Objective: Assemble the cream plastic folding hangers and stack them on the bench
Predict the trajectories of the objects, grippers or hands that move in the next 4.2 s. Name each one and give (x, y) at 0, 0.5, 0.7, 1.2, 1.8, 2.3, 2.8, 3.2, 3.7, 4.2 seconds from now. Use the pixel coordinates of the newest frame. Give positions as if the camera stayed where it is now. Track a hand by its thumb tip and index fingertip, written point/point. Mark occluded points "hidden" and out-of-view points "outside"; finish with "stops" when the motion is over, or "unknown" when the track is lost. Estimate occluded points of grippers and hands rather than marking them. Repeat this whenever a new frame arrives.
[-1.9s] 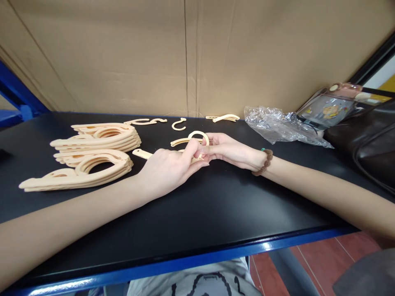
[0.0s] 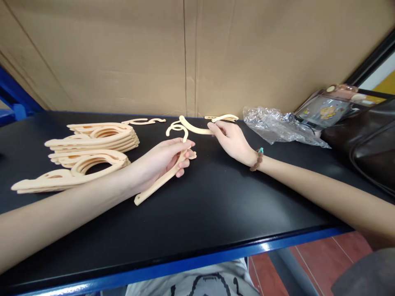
cream folding hanger with hook: (180, 161) (177, 159) (177, 159) (179, 158) (185, 159) (191, 158) (191, 159) (193, 159) (192, 162) (189, 163)
cream curved hanger arm: (199, 131) (204, 145) (199, 146) (201, 144) (212, 137) (215, 130) (216, 132) (215, 132) (214, 133) (212, 134)
left hand: (194, 144)/(196, 145) (193, 137)/(191, 149) (192, 139)/(190, 150) (189, 141)/(195, 144) (196, 143)/(196, 139) (201, 147)/(202, 145) (199, 147)/(197, 147) (200, 150)/(199, 150) (204, 155)/(198, 156) (205, 156)/(194, 157)
right hand: (211, 124)/(218, 138) (208, 130)/(220, 145) (198, 145)/(205, 152) (197, 147)/(200, 147) (201, 143)/(203, 146) (208, 142)/(204, 147) (206, 143)/(207, 147) (204, 144)/(206, 150) (199, 149)/(204, 153) (196, 155)/(203, 155)

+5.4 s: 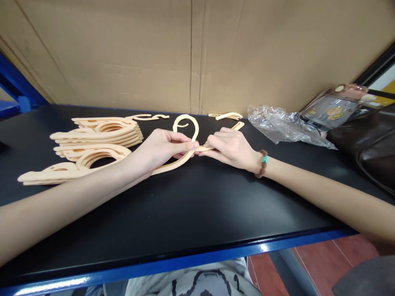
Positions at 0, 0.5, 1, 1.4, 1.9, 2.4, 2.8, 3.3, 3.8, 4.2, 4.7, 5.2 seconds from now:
cream folding hanger with hook: (189, 154) (200, 141) (206, 163) (215, 161) (216, 161) (215, 159) (213, 157) (205, 147) (207, 147) (212, 147) (213, 146) (214, 149)
cream curved hanger arm: (219, 141) (222, 140) (230, 123) (221, 127) (211, 139) hidden hidden hidden hidden hidden hidden hidden
cream hanger end extension: hidden (175, 147) (175, 147) (175, 147) (175, 147) (159, 145) hidden hidden hidden hidden (199, 142) (200, 144)
cream hanger end extension: hidden (156, 149) (156, 149) (156, 149) (156, 149) (154, 147) (143, 154) (138, 155) (149, 153) (158, 151) (163, 150) (163, 150)
left hand: (203, 145)/(199, 150) (204, 150)/(204, 148) (207, 168)/(198, 172) (213, 170)/(208, 168) (209, 166)/(205, 164) (189, 156)/(196, 143) (175, 150)/(185, 150) (169, 148)/(181, 141) (170, 146)/(178, 149) (185, 148)/(198, 142) (202, 154)/(206, 148) (211, 158)/(214, 157)
right hand: (201, 154)/(211, 152) (205, 138)/(210, 139) (205, 149)/(215, 154) (209, 149)/(210, 140) (211, 145)/(198, 135) (221, 135)/(216, 140) (218, 133)/(212, 138) (206, 150)/(204, 148) (201, 150)/(202, 141) (209, 149)/(207, 145) (205, 149)/(207, 145) (203, 149)/(208, 148)

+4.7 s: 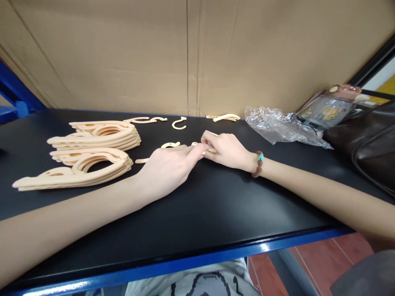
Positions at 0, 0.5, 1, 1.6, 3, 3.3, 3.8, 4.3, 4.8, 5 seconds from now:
cream folding hanger with hook: (209, 148) (210, 151) (211, 152) (220, 149) (224, 171) (224, 171) (222, 172) (221, 173) (220, 175) (219, 176)
cream hanger end extension: (194, 145) (194, 147) (194, 154) (194, 163) (200, 164) (201, 166) (201, 170) (201, 172) (182, 171) (173, 171)
left hand: (198, 157)/(202, 150) (206, 160)/(210, 159) (200, 144)/(186, 162) (214, 168)/(193, 179) (214, 175)/(192, 174) (212, 173)/(193, 177) (207, 175)/(190, 178) (206, 176)/(189, 178) (208, 181)/(203, 172) (210, 185)/(204, 173)
right hand: (202, 151)/(204, 147) (200, 151)/(205, 150) (208, 156)/(220, 159) (205, 182)/(220, 177) (208, 178)/(222, 174) (208, 180)/(223, 174) (208, 181)/(220, 177) (208, 181)/(217, 176) (207, 185)/(221, 180) (207, 184)/(217, 182)

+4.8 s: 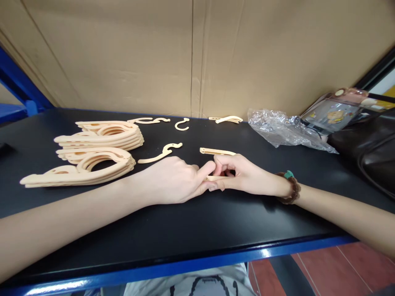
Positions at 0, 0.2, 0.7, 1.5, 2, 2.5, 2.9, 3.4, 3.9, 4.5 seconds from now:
cream folding hanger with hook: (222, 178) (221, 178) (225, 164) (236, 183) (229, 174) (229, 176) (228, 175) (215, 164) (221, 153) (209, 156)
cream hanger end extension: (184, 172) (176, 171) (176, 163) (185, 154) (210, 148) (214, 160) (215, 164) (208, 151) (203, 140) (174, 147)
left hand: (210, 183)/(206, 173) (212, 187)/(206, 175) (208, 168)/(200, 166) (220, 199)/(212, 191) (213, 175)/(210, 180) (205, 178)/(217, 172) (209, 178)/(211, 167) (193, 159)/(204, 157) (192, 164)/(183, 164) (209, 167)/(204, 171)
right hand: (209, 187)/(223, 182) (209, 186)/(219, 185) (209, 166)/(215, 166) (218, 157)/(217, 155) (223, 141)/(221, 149) (220, 145)/(219, 152) (219, 150)/(219, 157) (215, 160)/(216, 162) (225, 156)/(220, 154) (216, 174)/(221, 174)

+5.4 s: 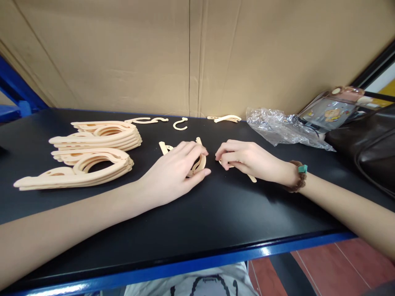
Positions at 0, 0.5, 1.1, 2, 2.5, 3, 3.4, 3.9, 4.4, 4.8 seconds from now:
cream folding hanger with hook: (194, 169) (181, 157) (156, 163) (153, 167) stops
cream hanger end extension: (167, 149) (165, 151) (162, 145) (162, 140) (158, 138) (148, 137) stops
cream hanger end extension: (239, 168) (230, 158) (226, 156) (223, 159) (219, 172) (224, 160) (221, 164) (221, 168) (221, 167) (228, 167)
left hand: (208, 170)/(205, 163) (210, 175)/(206, 174) (192, 163)/(210, 153) (203, 170)/(204, 171) (211, 169)/(203, 169) (210, 166)/(198, 169) (208, 165)/(199, 169) (208, 168)/(199, 170) (208, 169)/(201, 169) (208, 166)/(200, 169)
right hand: (228, 160)/(228, 172) (218, 160)/(221, 153) (223, 155)/(222, 158) (218, 164)/(212, 160) (214, 178)/(216, 177) (217, 167)/(215, 160) (216, 171)/(216, 165) (216, 174)/(212, 166) (214, 174)/(211, 167) (214, 169)/(212, 165)

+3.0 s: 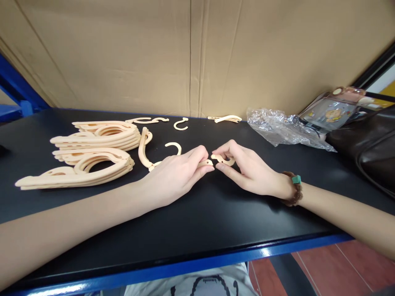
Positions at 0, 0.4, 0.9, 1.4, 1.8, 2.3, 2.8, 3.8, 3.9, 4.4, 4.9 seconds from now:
cream hanger end extension: (225, 160) (222, 164) (222, 168) (222, 168) (228, 167) (220, 169) (220, 168) (222, 170) (222, 171) (225, 172) (225, 174)
right hand: (218, 167)/(216, 160) (216, 171)/(216, 166) (217, 174)/(212, 166) (215, 174)/(212, 167) (215, 170)/(212, 165) (212, 177)/(214, 167) (211, 175)/(215, 166) (213, 176)/(216, 170) (214, 176)/(216, 171) (216, 180)/(219, 171) (214, 182)/(222, 174)

